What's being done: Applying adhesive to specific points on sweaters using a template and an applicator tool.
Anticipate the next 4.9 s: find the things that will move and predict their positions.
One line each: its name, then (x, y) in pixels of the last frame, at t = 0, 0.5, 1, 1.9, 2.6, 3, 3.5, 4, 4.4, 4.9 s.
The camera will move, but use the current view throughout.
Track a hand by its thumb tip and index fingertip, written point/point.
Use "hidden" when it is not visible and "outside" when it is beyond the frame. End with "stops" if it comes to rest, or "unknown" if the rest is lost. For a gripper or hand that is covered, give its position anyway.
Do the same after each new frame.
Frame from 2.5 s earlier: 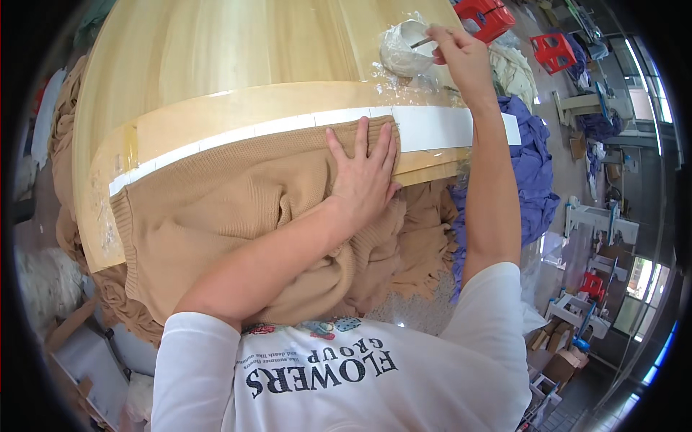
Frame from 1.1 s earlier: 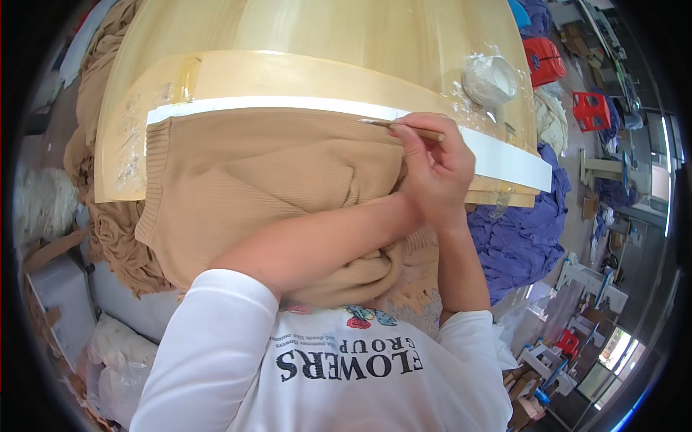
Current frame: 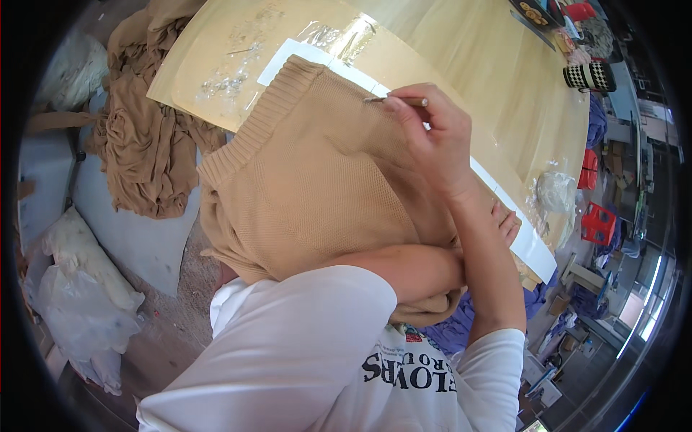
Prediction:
thin applicator tool: (397, 100) (454, 196) (511, 205) (609, 226) hidden hidden hidden hidden (541, 214) (533, 225)
tan knit sweater: (324, 178) (312, 220) (548, 223) (463, 253) (517, 216) (563, 217) (533, 212) (561, 98) (448, 72) (438, 72)
left hand: (508, 246)/(516, 224) (253, 106)/(224, 94) (348, 249)/(372, 218) (533, 72)/(528, 77) (457, 174)/(488, 168) (531, 111)/(531, 95) (489, 155)/(494, 124) unknown
right hand: (391, 107)/(398, 103) (380, 261)/(384, 242) unknown

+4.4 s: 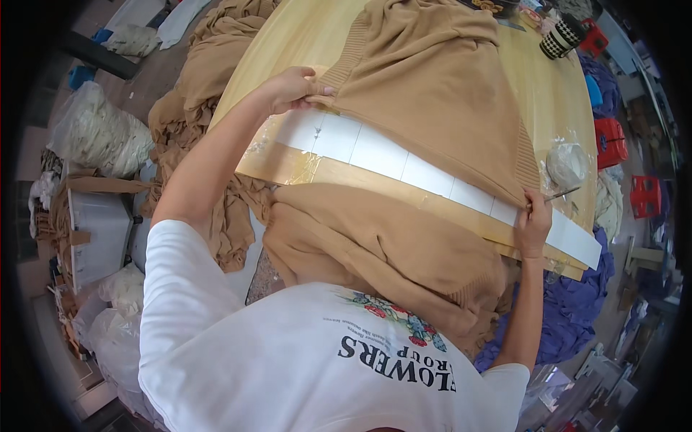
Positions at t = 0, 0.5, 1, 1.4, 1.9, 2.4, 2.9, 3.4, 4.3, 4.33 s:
thin applicator tool: (560, 194) (556, 209) (562, 216) (536, 210) (592, 236) (583, 164) (596, 180) (549, 228) (483, 177) (484, 177)
tan knit sweater: (427, 92) (414, 95) (430, 106) (444, 119) (462, 134) (455, 121) (449, 127) (447, 126) (419, 113) (419, 113)
left hand: (328, 88)/(318, 72) (309, 115)/(315, 109) (312, 119)/(311, 112) (513, 226)/(522, 222) (510, 221)/(526, 222) (509, 256)/(522, 227) (511, 264)/(529, 231) (509, 263)/(527, 231) (505, 244)/(522, 221) (508, 246)/(522, 222)
right hand: (528, 207)/(525, 190) (530, 220)/(525, 200) (533, 228)/(531, 212) (526, 230)/(527, 221) (589, 240)/(598, 222) (586, 162)/(585, 160) (618, 190)/(608, 187) (553, 227)/(555, 226) (479, 176)/(484, 176) (480, 174)/(486, 174)

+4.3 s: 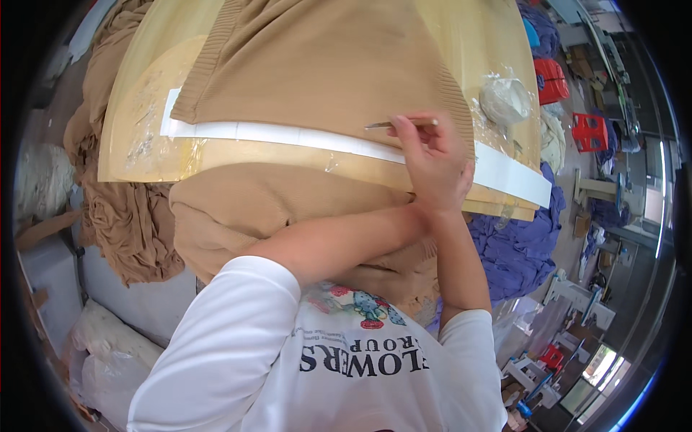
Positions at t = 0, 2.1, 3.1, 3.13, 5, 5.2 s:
tan knit sweater: (324, 65) (74, 195) hidden hidden hidden hidden
tan knit sweater: (287, 203) (236, 268) (282, 317) (277, 315) (304, 292) outside
left hand: (445, 193)/(458, 167) (72, 204)/(61, 217) (232, 243)/(245, 241) (239, 257)/(251, 250) unknown
right hand: (395, 121)/(402, 120) (324, 345)/(315, 341) (308, 384)/(294, 374) (314, 376)/(296, 363) (609, 386)/(635, 350) (592, 403)/(632, 384)

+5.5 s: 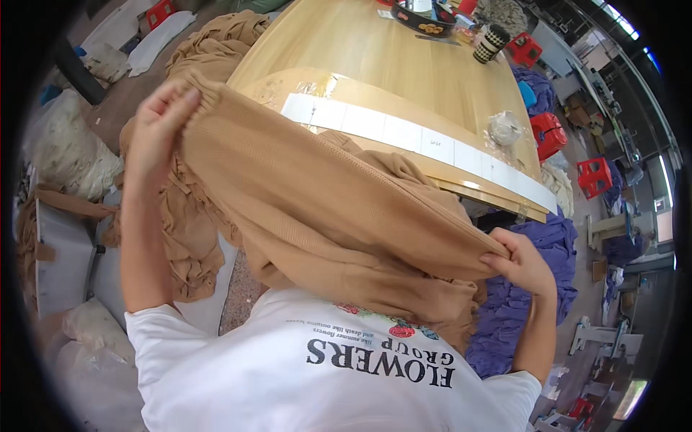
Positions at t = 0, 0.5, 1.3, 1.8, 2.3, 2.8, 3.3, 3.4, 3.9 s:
thin applicator tool: hidden hidden hidden (510, 131) (510, 131) (509, 126) (525, 128) (532, 136) (500, 171)
tan knit sweater: (346, 216) (380, 188) (366, 184) (381, 204) (408, 181) (391, 179) (388, 187) (388, 186) (381, 186)
left hand: (205, 95)/(210, 96) (306, 127)/(306, 129) (302, 109)/(300, 112) (384, 120)/(390, 107) (470, 193)/(483, 176) (476, 208)/(478, 182) stops
right hand: (487, 267)/(490, 256) (544, 163)/(542, 164) (492, 166)/(493, 170) (483, 181)/(487, 177) (482, 176)/(490, 172) (508, 131)/(508, 122) (543, 128)/(536, 129) (552, 141)/(545, 142) (501, 172)/(504, 170)

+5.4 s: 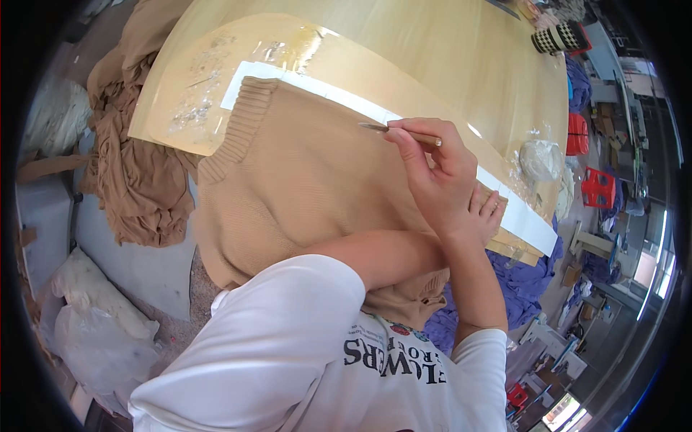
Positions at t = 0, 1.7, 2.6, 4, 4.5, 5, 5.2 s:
thin applicator tool: (402, 133) hidden hidden (526, 211) (550, 219) (565, 225) (573, 205)
tan knit sweater: (314, 184) (337, 240) (476, 52) (408, 79) (434, 104) (455, 117) (457, 115)
left hand: (490, 234)/(499, 208) (277, 117)/(316, 142) unknown
right hand: (395, 131)/(402, 125) (453, 92)/(510, 57) (631, 178)/(647, 179) (496, 216)/(499, 191) (528, 219)/(535, 204) (576, 238)/(571, 222) (580, 212)/(576, 203)

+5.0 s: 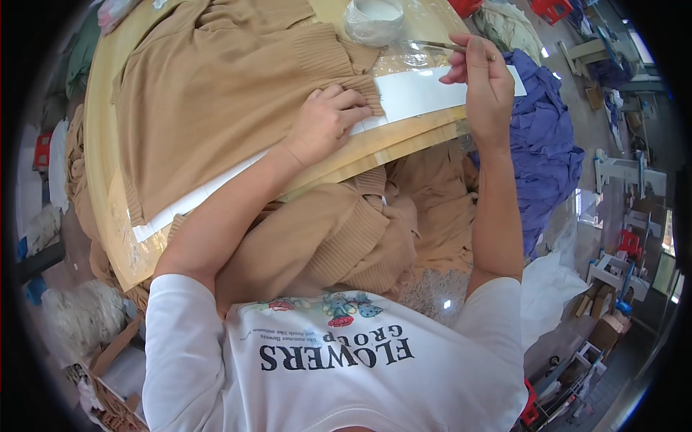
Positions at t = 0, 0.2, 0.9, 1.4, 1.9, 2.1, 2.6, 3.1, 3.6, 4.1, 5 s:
thin applicator tool: (441, 45) (424, 16) (425, 4) (393, 101) (323, 116) (300, 119) (212, 162) (167, 178) (198, 164) (208, 151) (158, 166)
left hand: (350, 123)/(368, 114) (353, 131)/(368, 116) (402, 161)/(387, 118) (402, 160)/(388, 117) (417, 156)/(400, 114) (434, 135)/(412, 99) (414, 164)/(399, 125) (426, 136)/(411, 107) (420, 137)/(408, 105) (421, 133)/(401, 103) (406, 139)/(410, 107)
right hand: (472, 43)/(453, 35) (443, 12)/(434, 10) outside (396, 96)/(402, 91) (321, 116)/(327, 111) (287, 122)/(295, 117) (213, 164)/(214, 154) (167, 181)/(165, 172) (195, 165)/(199, 158) (206, 129)/(213, 134) (153, 157)/(157, 148)

